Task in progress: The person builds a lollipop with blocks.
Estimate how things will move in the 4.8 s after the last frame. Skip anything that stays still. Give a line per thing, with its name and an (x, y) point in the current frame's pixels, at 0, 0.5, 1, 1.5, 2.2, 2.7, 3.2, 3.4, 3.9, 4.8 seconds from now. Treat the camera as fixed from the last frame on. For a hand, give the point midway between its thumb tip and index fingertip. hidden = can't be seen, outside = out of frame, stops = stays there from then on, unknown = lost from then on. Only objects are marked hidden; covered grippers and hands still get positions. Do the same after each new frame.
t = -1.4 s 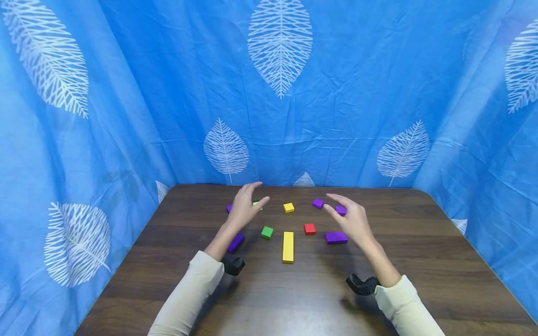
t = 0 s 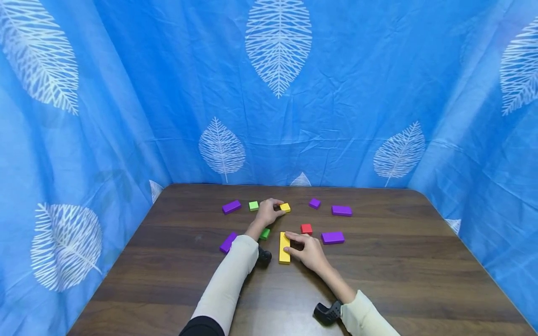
long yellow block: (284, 247) (286, 248) (289, 258) (287, 272) (286, 275) stops
small yellow square block: (285, 207) (284, 207) (288, 227) (287, 244) (285, 250) stops
left hand: (286, 208) (285, 209) (288, 228) (287, 245) (285, 252) stops
right hand: (286, 242) (287, 246) (291, 254) (289, 270) stops

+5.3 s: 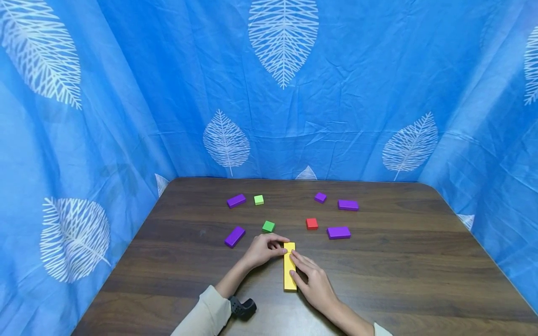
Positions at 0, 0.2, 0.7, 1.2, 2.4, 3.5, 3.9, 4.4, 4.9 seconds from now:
purple rectangular block: (235, 236) (235, 236) (235, 236) (235, 236) (235, 236) (237, 236) (263, 240) (272, 240) (278, 239)
left hand: (290, 248) (290, 248) (290, 247) (290, 248) (270, 229) (238, 238) (263, 241) (269, 243) (275, 241)

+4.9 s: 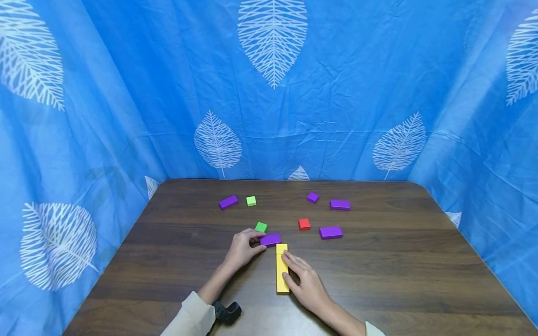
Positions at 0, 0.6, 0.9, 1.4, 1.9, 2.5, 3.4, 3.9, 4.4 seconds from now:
left hand: (267, 242) (276, 240) (276, 240) (276, 241) (277, 241) (276, 241) (276, 241) (276, 242) (263, 226)

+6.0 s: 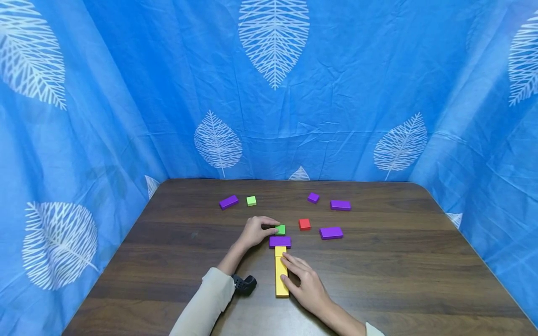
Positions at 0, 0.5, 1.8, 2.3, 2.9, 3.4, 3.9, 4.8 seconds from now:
light green square block: (251, 201) (251, 201) (251, 201) (252, 200) (264, 209) (270, 226) (274, 229) (275, 231)
left hand: (281, 227) (285, 229) (263, 204) (253, 199) (264, 210) (272, 226) (274, 228) (276, 231)

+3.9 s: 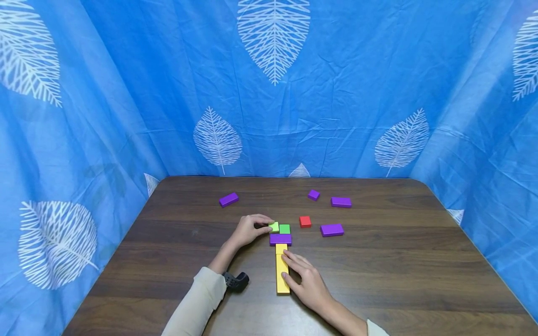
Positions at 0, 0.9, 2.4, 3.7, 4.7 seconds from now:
purple rectangular block: (229, 200) (229, 200) (230, 199) (256, 213) (257, 225)
left hand: (275, 226) (276, 229) (228, 195) (253, 214) (256, 228)

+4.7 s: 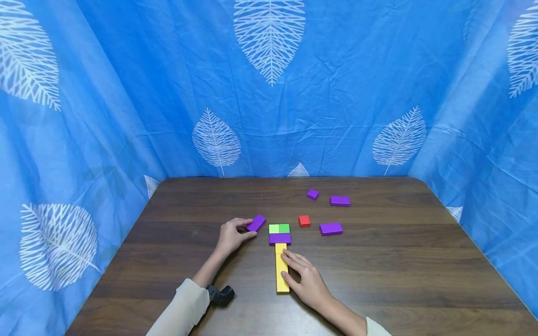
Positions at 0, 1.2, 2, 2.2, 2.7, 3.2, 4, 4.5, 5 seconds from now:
left hand: (256, 227) (263, 224) stops

